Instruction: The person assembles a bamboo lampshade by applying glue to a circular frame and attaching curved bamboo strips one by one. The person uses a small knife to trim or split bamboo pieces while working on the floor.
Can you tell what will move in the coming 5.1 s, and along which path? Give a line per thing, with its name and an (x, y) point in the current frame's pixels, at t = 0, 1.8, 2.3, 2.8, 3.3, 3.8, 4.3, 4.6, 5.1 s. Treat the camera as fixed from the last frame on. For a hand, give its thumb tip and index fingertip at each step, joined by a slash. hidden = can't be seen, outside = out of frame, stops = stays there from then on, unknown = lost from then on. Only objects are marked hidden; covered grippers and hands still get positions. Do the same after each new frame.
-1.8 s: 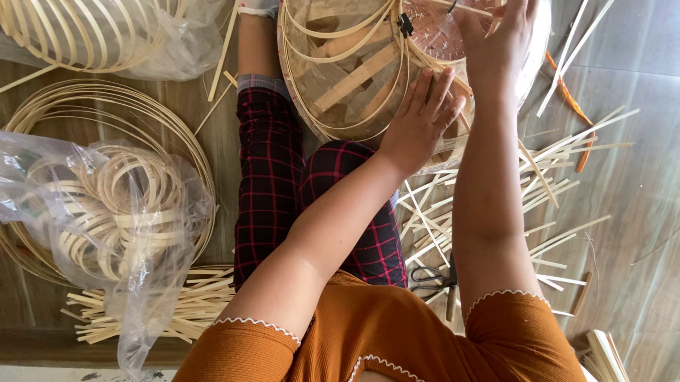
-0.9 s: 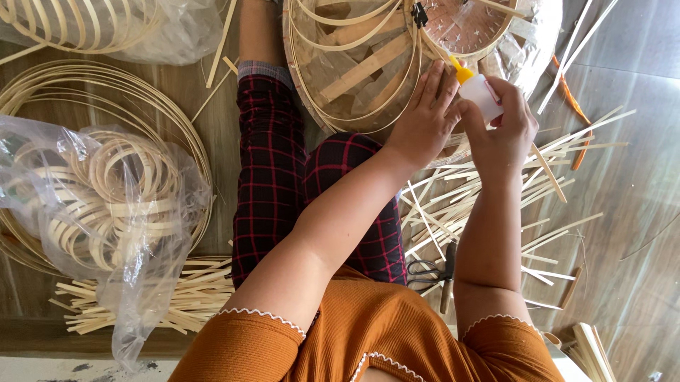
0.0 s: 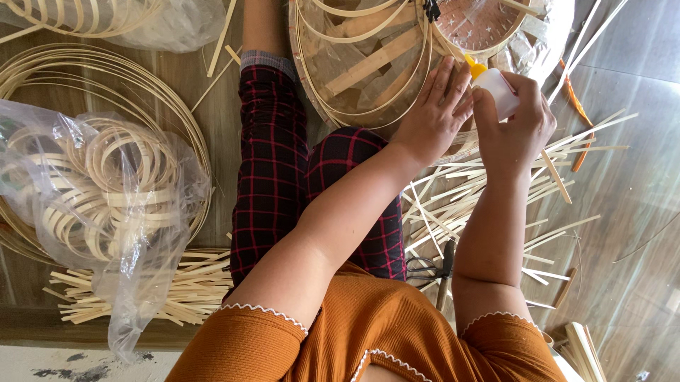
round bamboo lampshade frame: (430, 27) (385, 82) (422, 73) (426, 54) stops
black binder clip: hidden hidden hidden (499, 170) (587, 140) (447, 49) stops
curved bamboo strip: hidden (507, 172) (547, 176) (522, 158) (504, 159) (493, 150) (483, 141) (478, 136) (483, 126)
curved bamboo strip: (552, 170) (561, 161) (609, 162) (567, 136) (531, 126) (553, 176) (537, 164) (504, 120) (515, 123)
left hand: (464, 118)/(479, 92) (447, 122)/(483, 102) (465, 118)/(520, 100) (458, 113)/(507, 93) (449, 114)/(490, 91) (460, 130)/(471, 108) (461, 128)/(469, 102) (440, 122)/(472, 98) (436, 107)/(475, 82)

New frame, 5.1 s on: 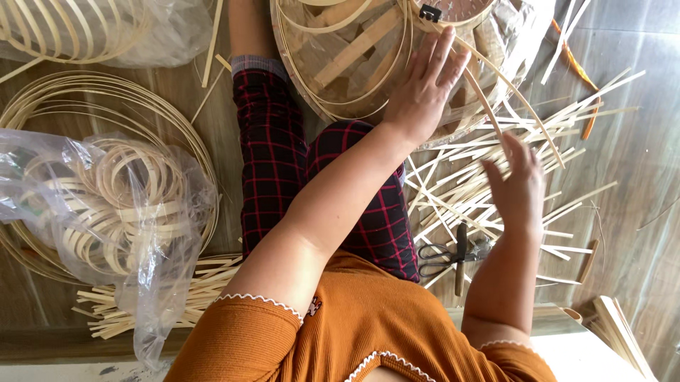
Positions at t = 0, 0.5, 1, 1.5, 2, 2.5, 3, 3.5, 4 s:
round bamboo lampshade frame: (412, 37) (412, 37) (412, 37) (412, 37) (412, 37) (412, 37) (391, 71) (432, 87) (429, 92)
curved bamboo strip: (481, 98) (477, 96) (473, 95) (468, 102) (464, 109) (485, 98) (479, 87) (512, 91) hidden
curved bamboo strip: (515, 90) (548, 137) (555, 149) (552, 147) (507, 92) (627, 97) stops
left hand: (429, 83)/(468, 50) (449, 91)/(466, 57) (448, 94)/(465, 65) (457, 88)/(465, 58) (442, 84)/(470, 68) (420, 116)/(428, 75) (333, 134)/(324, 110) (368, 120)/(359, 110) (371, 121)/(362, 108)
right hand: (484, 156)/(509, 130) (430, 27)/outside (434, 22)/(442, 11) (431, 26)/(440, 9) (456, 152)/(475, 123) (449, 204)/(453, 179) (421, 166)/(433, 159) (422, 133)/(427, 134) (432, 143)/(436, 135)

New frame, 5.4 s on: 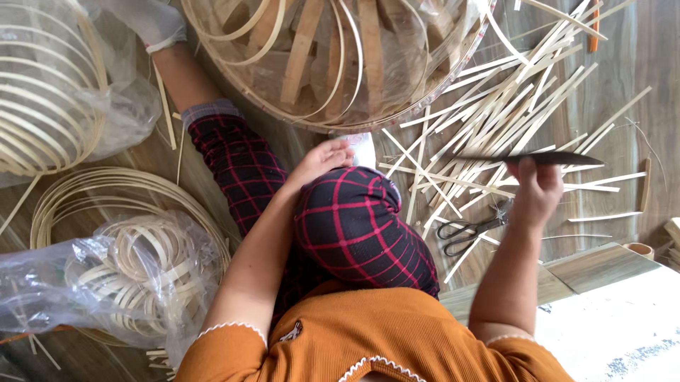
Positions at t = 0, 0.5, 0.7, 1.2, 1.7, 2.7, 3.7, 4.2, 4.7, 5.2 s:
round bamboo lampshade frame: (338, 48) (338, 48) (338, 48) (338, 91) (342, 97) (347, 98) (358, 100) (361, 99) (359, 98) (375, 84)
knife with wooden handle: (531, 158) (296, 148) (243, 163) (265, 165) (285, 159) (288, 138) (296, 116) (276, 118) (363, 155) (332, 146)
curved bamboo strip: (423, 51) (423, 51) (423, 51) (418, 78) (420, 82) (420, 85) hidden hidden hidden hidden
left hand: (341, 155)/(347, 143) (272, 162)/(268, 138) (217, 186)/(204, 160) (258, 187)/(242, 160) (293, 174)/(278, 149) (304, 148)/(286, 126) (309, 106)/(297, 93) (289, 113)/(260, 96) (369, 161)/(365, 132) (351, 154)/(332, 132)
right hand: (522, 162)/(523, 158) (387, 150)/(380, 143) (397, 148)/(398, 136) (383, 130)/(381, 127) (379, 131)/(389, 126) (379, 132)/(388, 124) (383, 132)/(389, 125) (378, 133)/(384, 127) (383, 133)/(383, 128) (509, 100)/(513, 96)

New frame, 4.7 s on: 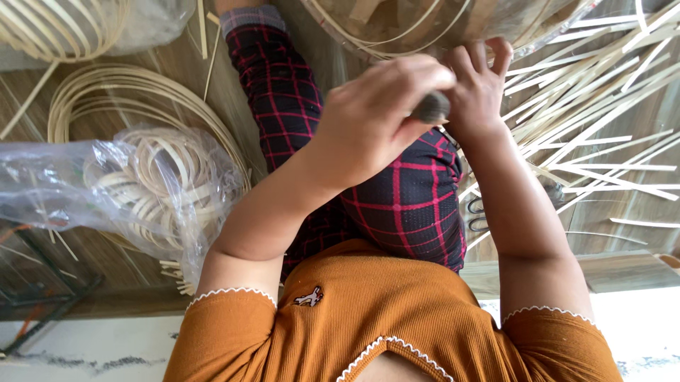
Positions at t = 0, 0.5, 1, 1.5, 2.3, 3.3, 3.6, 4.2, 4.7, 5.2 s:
round bamboo lampshade frame: (441, 21) (469, 1) (469, 1) (469, 1) (469, 1) (469, 1) (469, 1) outside outside outside
knife with wooden handle: (432, 108) (385, 91) (387, 73) (368, 59) (366, 59) (661, 70) outside (478, 86) (457, 176) (451, 176)
curved bamboo strip: hidden hidden (519, 49) (500, 49) (494, 49) hidden hidden hidden hidden hidden
left hand: (431, 114)/(438, 75) (410, 102)/(391, 70) (420, 76)/(407, 50) (396, 58)/(376, 37) (396, 54)/(375, 36) (372, 79)/(376, 59) (361, 97)/(353, 73) (305, 50)/(308, 35) (309, 48)/(304, 32) (295, 45)/(283, 26)
right hand: (443, 75)/(446, 68) (619, 46)/(626, 42) (502, 53)/(517, 51) (495, 49)/(506, 51) (488, 49)/(500, 51) (652, 25)/(644, 36) outside (449, 100)/(455, 91) (440, 188)/(445, 193) (456, 181)/(458, 173)

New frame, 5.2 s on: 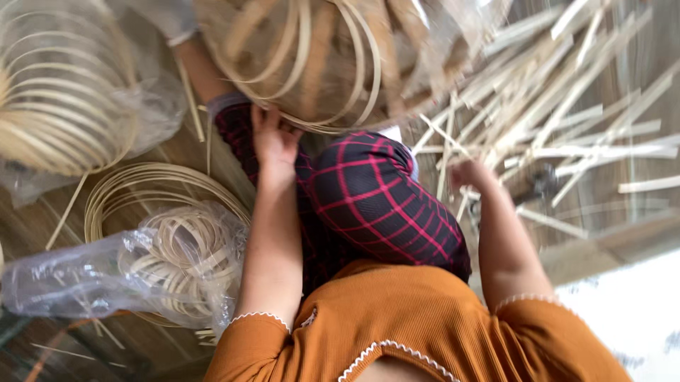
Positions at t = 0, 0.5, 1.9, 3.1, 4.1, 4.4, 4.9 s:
round bamboo lampshade frame: (345, 53) (343, 37) (343, 27) stops
bunch of thin bamboo strips: hidden hidden (514, 163) (545, 124) (466, 124) (483, 106) (529, 95)
left hand: (272, 108)/(262, 96) (257, 102)/(270, 90) (225, 103)/(216, 84) (218, 139)/(213, 125) (467, 56)/(475, 43) (443, 41)/outside (470, 64)/(468, 38)
right hand: (448, 189)/(448, 182) (478, 92)/(491, 82) (546, 122)/(540, 119) (529, 122)/(532, 123) (465, 155)/(462, 154) (466, 140)/(462, 140) (510, 108)/(520, 107)

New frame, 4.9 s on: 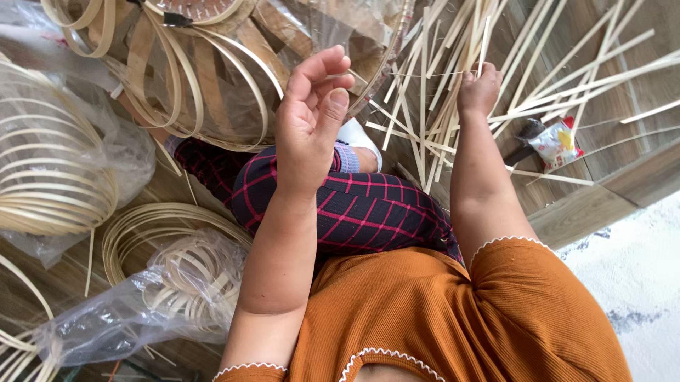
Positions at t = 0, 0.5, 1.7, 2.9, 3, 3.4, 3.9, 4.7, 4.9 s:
bunch of thin bamboo strips: (483, 53) (492, 58) (395, 96) (321, 69) (318, 75) (319, 47) (320, 40) (334, 45) (332, 48)
left hand: (345, 91)/(339, 60) (349, 83)/(344, 48) (334, 59)/(325, 31) (290, 63)/(287, 50) (289, 64)/(283, 47) (315, 95)/(286, 63) (316, 78)/(291, 35) (317, 74)/(289, 32) (319, 73)/(288, 32)
right hand: (467, 72)/(478, 68) (482, 75)/(483, 67) (402, 115)/(393, 109) (373, 93)/(370, 84) (371, 101)/(363, 86) (364, 61)/(357, 40) (355, 60)/(347, 38) (386, 64)/(379, 39) (378, 65)/(370, 42)

